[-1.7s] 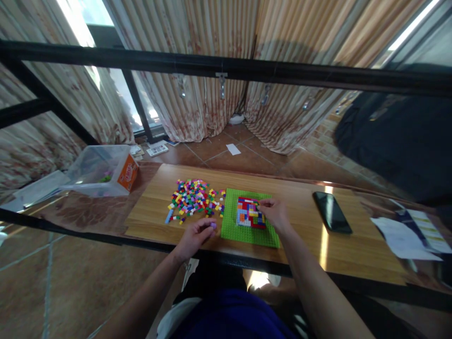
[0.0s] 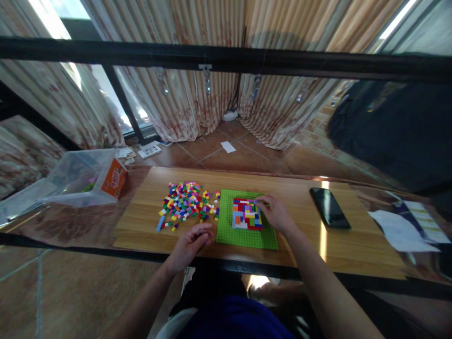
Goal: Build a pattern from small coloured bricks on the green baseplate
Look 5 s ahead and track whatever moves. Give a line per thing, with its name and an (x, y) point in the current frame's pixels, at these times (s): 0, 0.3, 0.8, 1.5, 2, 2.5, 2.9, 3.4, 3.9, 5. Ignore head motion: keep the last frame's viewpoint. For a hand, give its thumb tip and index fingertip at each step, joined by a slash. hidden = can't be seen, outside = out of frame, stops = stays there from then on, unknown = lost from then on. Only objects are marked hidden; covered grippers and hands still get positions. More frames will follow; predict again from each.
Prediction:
long light blue brick: (160, 223) (160, 223) (160, 223) (161, 225) (184, 220) (259, 233) (273, 228) (271, 225) (263, 226) (256, 218)
left hand: (211, 237)/(212, 228) (211, 236)/(212, 228) (211, 237)/(213, 229) (161, 232)/(159, 226) (184, 229)/(183, 224) (251, 244)/(257, 235) (232, 227)/(235, 220) (228, 232)/(233, 224) stops
right hand: (257, 203)/(254, 202) (258, 203)/(253, 203) (257, 204)/(252, 204) (276, 238)/(274, 233) (252, 245)/(248, 241) (259, 233)/(253, 234) (273, 224)/(267, 224) (268, 228)/(267, 222) (262, 231)/(260, 227) (258, 221)/(253, 221)

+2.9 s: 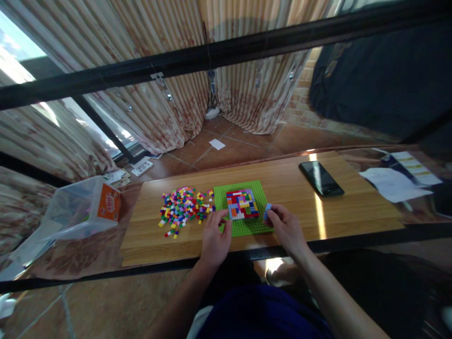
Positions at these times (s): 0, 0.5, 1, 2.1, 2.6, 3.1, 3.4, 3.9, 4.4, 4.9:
long light blue brick: (267, 212) (265, 210) (257, 213) (250, 207) (249, 207) (249, 206) (249, 212) stops
left hand: (228, 222)/(230, 214) (227, 227)/(230, 218) (228, 229)/(232, 219) (228, 229)/(231, 218) (240, 230)/(237, 211) (247, 227)/(246, 209) (246, 227)/(246, 210) (246, 227)/(246, 210) (236, 235)/(233, 215) (160, 237)/(149, 224)
right hand: (266, 209)/(262, 209) (263, 213)/(262, 208) (257, 218)/(256, 215) (252, 209)/(248, 210) (253, 208)/(248, 210) (253, 209)/(247, 211) (257, 204)/(255, 203) (252, 203)/(254, 204) (255, 203)/(255, 203) (205, 220)/(202, 223)

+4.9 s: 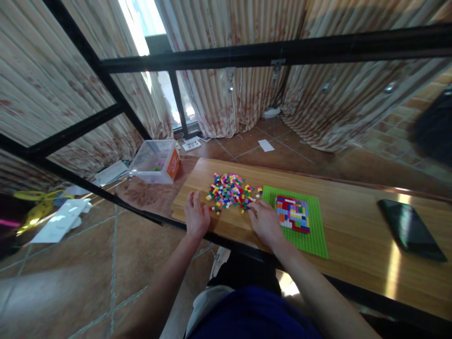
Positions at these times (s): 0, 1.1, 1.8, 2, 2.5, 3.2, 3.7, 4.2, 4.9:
small yellow brick: hidden hidden hidden (246, 194) (273, 226) (265, 228) (261, 227) stops
small pink brick: hidden hidden (238, 186) (247, 196) (278, 227) (316, 203) (302, 201) stops
left hand: (205, 206)/(200, 192) (220, 191)/(216, 183) (236, 190)/(236, 188) (251, 196)/(249, 197) (277, 229)/(274, 233) (268, 230)/(265, 234) (263, 227)/(262, 230) stops
right hand: (251, 210)/(245, 211) (239, 192)/(235, 188) (240, 186)/(235, 186) (250, 193)/(247, 192) (279, 226)/(273, 230) (317, 206)/(311, 203) (309, 202)/(300, 201) (305, 201)/(301, 201) (303, 201)/(299, 201)

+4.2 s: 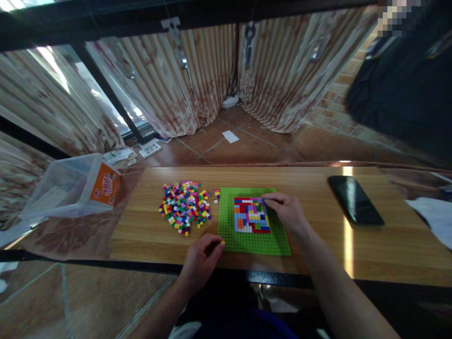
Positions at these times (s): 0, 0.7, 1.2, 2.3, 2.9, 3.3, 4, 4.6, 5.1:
small yellow brick: (222, 243) (222, 242) (223, 240) (228, 238) (269, 203) (269, 203) hidden hidden hidden
left hand: (223, 244)/(225, 245) (223, 244)/(225, 245) (223, 243)/(225, 243) (220, 244)/(226, 247) (228, 255)/(235, 249) (229, 256)/(235, 249) (229, 255)/(234, 249) (228, 255)/(235, 250) (213, 222)/(221, 218)
right hand: (264, 199)/(261, 198) (262, 199)/(260, 199) (266, 200)/(262, 196) (233, 240)/(228, 239) (269, 204)/(266, 204) (269, 203)/(268, 202) (267, 199)/(264, 202) (269, 197)/(265, 202) (305, 213)/(300, 213)

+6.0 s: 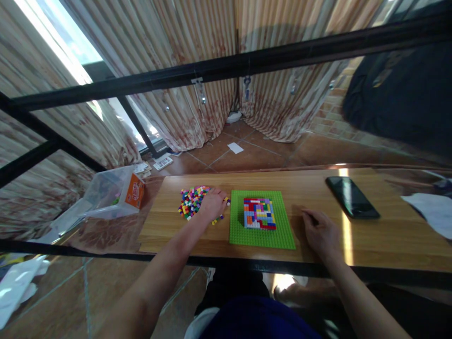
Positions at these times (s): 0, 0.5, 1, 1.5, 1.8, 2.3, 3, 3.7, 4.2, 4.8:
small red brick: hidden hidden (222, 198) (221, 203) (220, 203) (229, 202) (266, 202) (267, 201) hidden hidden
left hand: (225, 201)/(225, 202) (224, 201)/(229, 202) (223, 200)/(224, 201) (223, 205)/(224, 206) (220, 206)/(224, 205) (231, 204)/(234, 203) (267, 201)/(273, 203) stops

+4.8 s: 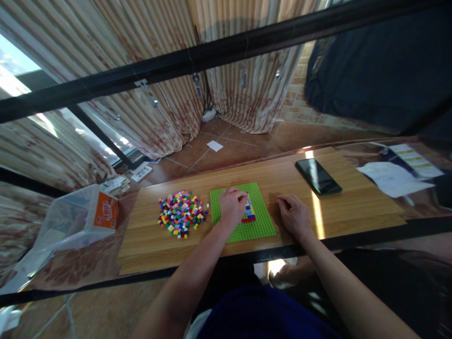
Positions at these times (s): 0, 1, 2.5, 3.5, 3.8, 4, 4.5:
left hand: (245, 196)/(248, 197) (240, 193)/(240, 191) (158, 234)/(161, 229) (161, 233)/(164, 228) stops
right hand: (279, 200)/(275, 200) (279, 200)/(276, 200) (234, 214)/(231, 212) (203, 225)/(200, 226) (203, 223)/(200, 225) (204, 221)/(201, 224) (203, 222)/(198, 217)

